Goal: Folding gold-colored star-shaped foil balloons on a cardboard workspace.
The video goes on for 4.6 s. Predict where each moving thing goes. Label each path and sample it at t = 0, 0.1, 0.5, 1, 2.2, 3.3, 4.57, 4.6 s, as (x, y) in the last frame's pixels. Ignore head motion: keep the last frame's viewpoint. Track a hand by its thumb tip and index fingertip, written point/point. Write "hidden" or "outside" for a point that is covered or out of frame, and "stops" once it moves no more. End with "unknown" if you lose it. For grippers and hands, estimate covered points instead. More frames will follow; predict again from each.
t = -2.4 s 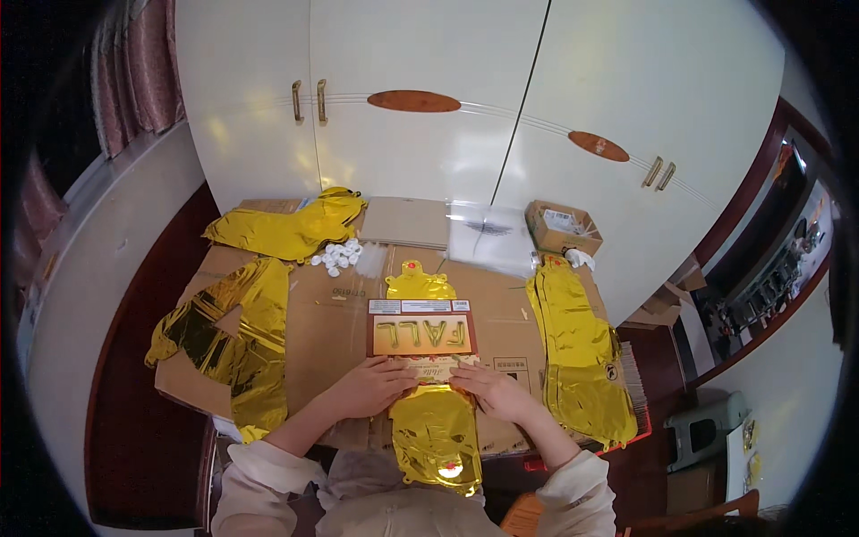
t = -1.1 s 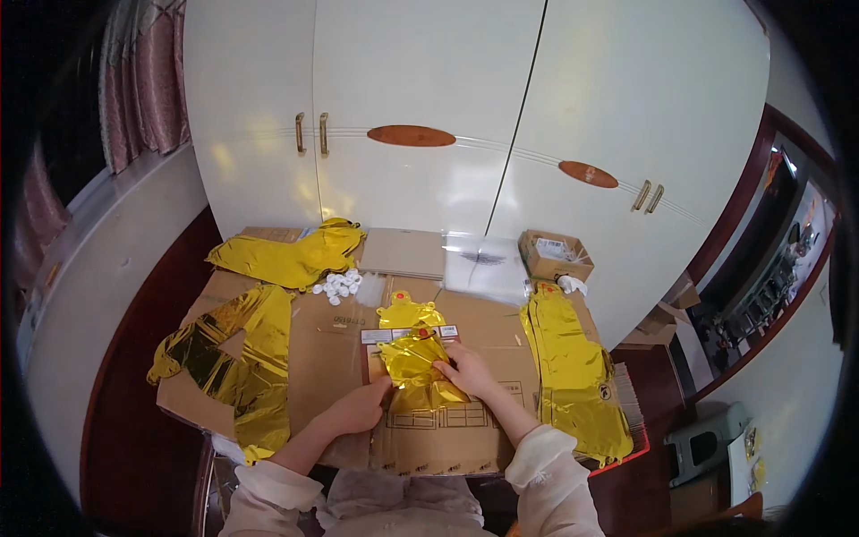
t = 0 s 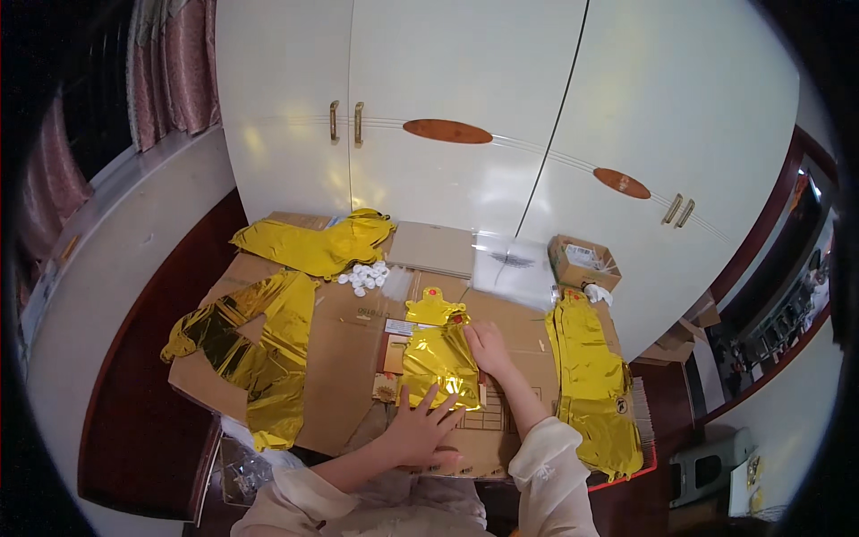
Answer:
gold foil balloon: (438, 358) (438, 358) (437, 358) (441, 373) stops
FALL printed packaging card: (395, 357) (395, 357) (395, 357) (396, 364) (396, 369) (566, 395) stops
left hand: (457, 458)/(461, 410) (457, 457)/(460, 409) (454, 454)/(450, 410) (458, 463)/(455, 412) (470, 420)/(462, 384) (465, 417)/(459, 381) (450, 408)/(450, 379) (450, 408)/(450, 379)
right hand: (466, 328)/(467, 331) (462, 329)/(465, 329) (457, 333)/(465, 315) (461, 344)/(473, 331) (487, 385)/(493, 365) (613, 396)/(619, 392) (473, 443)/(464, 422) (473, 443)/(464, 423)

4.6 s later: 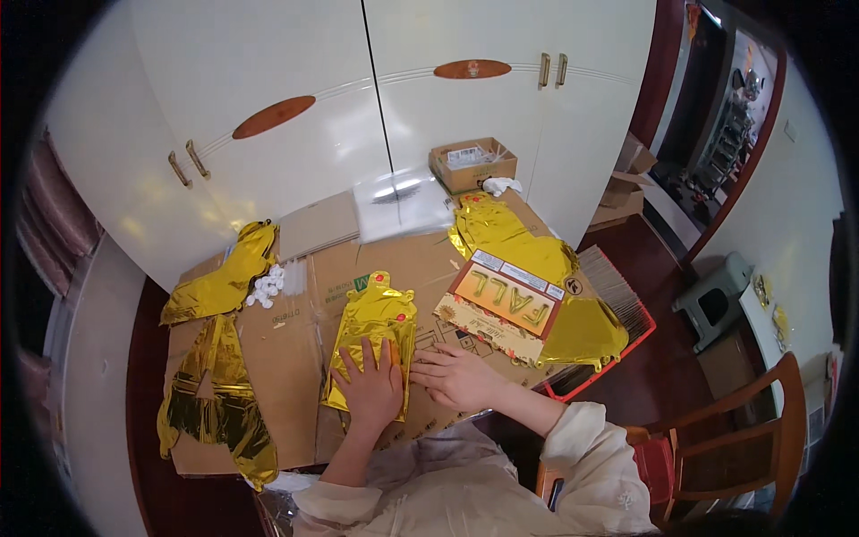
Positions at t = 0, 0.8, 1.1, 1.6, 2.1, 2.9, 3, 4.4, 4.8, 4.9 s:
left hand: (395, 368)/(382, 341) (397, 368)/(381, 341) (397, 367)/(380, 340) (399, 369)/(385, 340) (399, 368)/(385, 340) (403, 370)/(389, 340) (404, 370)/(389, 340) (381, 419)/(362, 392) (391, 424)/(363, 386) (392, 425)/(365, 388)
right hand: (432, 393)/(413, 377) (428, 401)/(410, 380) (419, 391)/(407, 370) (428, 390)/(413, 371) (432, 401)/(414, 385) (423, 348)/(423, 326) (424, 344)/(426, 323) (416, 354)/(411, 326) stops

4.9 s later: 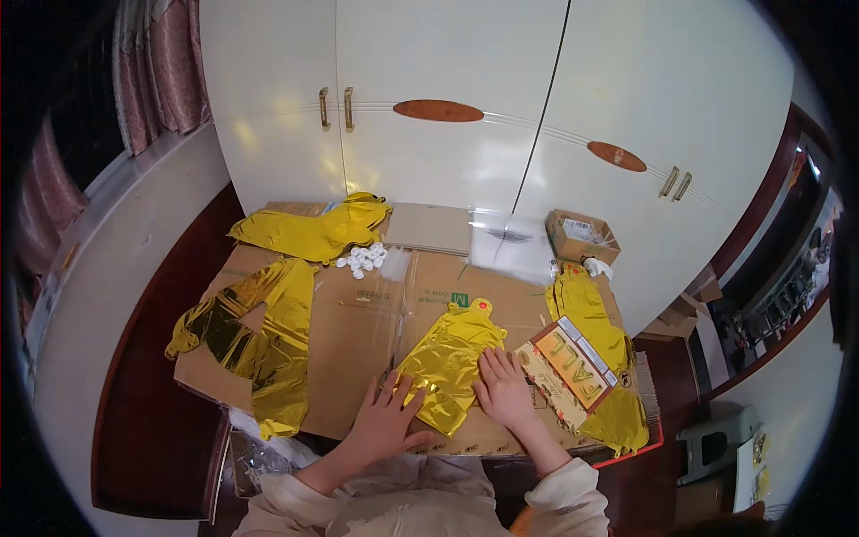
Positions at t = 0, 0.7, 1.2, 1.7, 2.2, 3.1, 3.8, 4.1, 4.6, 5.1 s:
gold foil balloon: (447, 364) (455, 361) (455, 359) (456, 360) (448, 363) (440, 375) (436, 377) stops
left hand: (431, 434)/(422, 391) (434, 454)/(423, 410) (436, 459)/(428, 411) (435, 455)/(436, 407) (439, 464)/(436, 416) (443, 470)/(437, 420) (413, 434)/(414, 408) (415, 433)/(417, 406) (444, 463)/(443, 419) (443, 464)/(445, 419)
right hand: (477, 381)/(484, 356) (406, 370)/(414, 370) (413, 369)/(419, 367) (413, 363)/(415, 354) (444, 446)/(442, 422) (461, 447)/(462, 421) (462, 435)/(463, 408) (462, 434)/(461, 407) (462, 434)/(460, 405) (482, 415)/(477, 390)

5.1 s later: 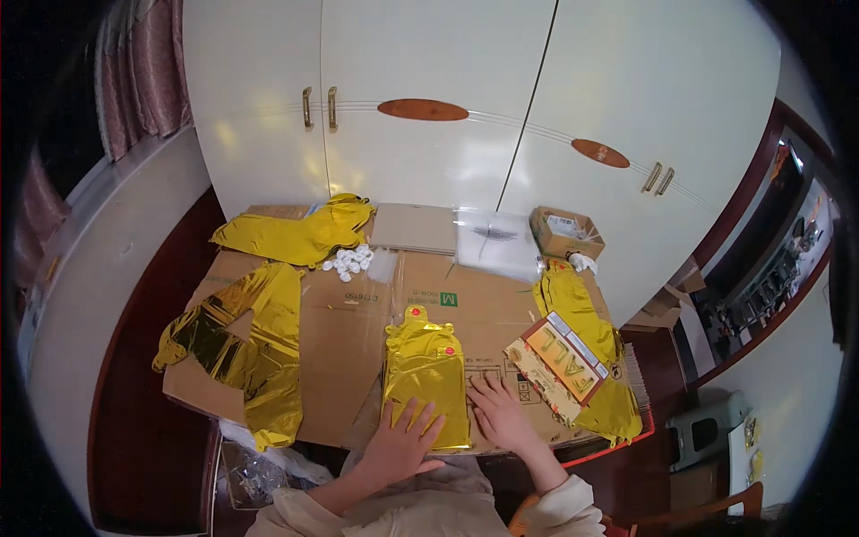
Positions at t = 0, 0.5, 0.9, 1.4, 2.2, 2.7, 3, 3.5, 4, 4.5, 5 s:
gold foil balloon: (425, 377) (426, 376) (425, 376) (425, 376) (421, 378) (424, 379) (423, 377) (424, 377) (424, 379) (445, 382) (446, 382)
left hand: (442, 464)/(440, 419) (444, 466)/(443, 420) (442, 466)/(442, 420) (444, 468)/(442, 420) (453, 479)/(450, 431) (451, 481)/(450, 433) (450, 482)/(452, 434) (450, 485)/(448, 440) (453, 482)/(455, 434) (469, 481)/(476, 435) (469, 484)/(475, 435)
right hand: (477, 413)/(470, 388) (474, 416)/(461, 397) (472, 416)/(461, 396) (464, 420)/(457, 394) (454, 429)/(454, 378) (448, 410)/(447, 370) (448, 399)/(446, 360) (409, 419)/(392, 395) (403, 394)/(388, 370) (429, 391)/(419, 362) (425, 382)/(417, 356)

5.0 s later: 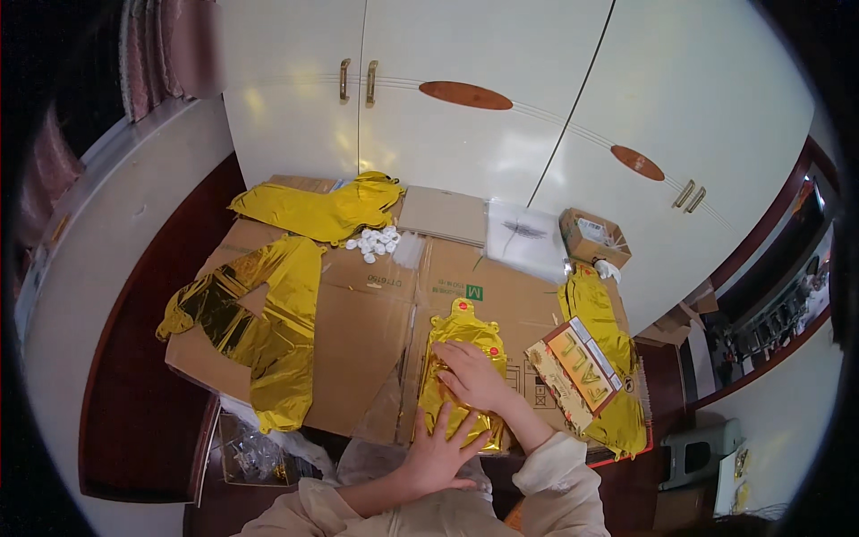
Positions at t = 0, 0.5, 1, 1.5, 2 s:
right hand: (442, 375)/(436, 348) (444, 379)/(435, 366) (437, 379)/(425, 363) (440, 411)/(424, 401) (432, 371)/(415, 358)

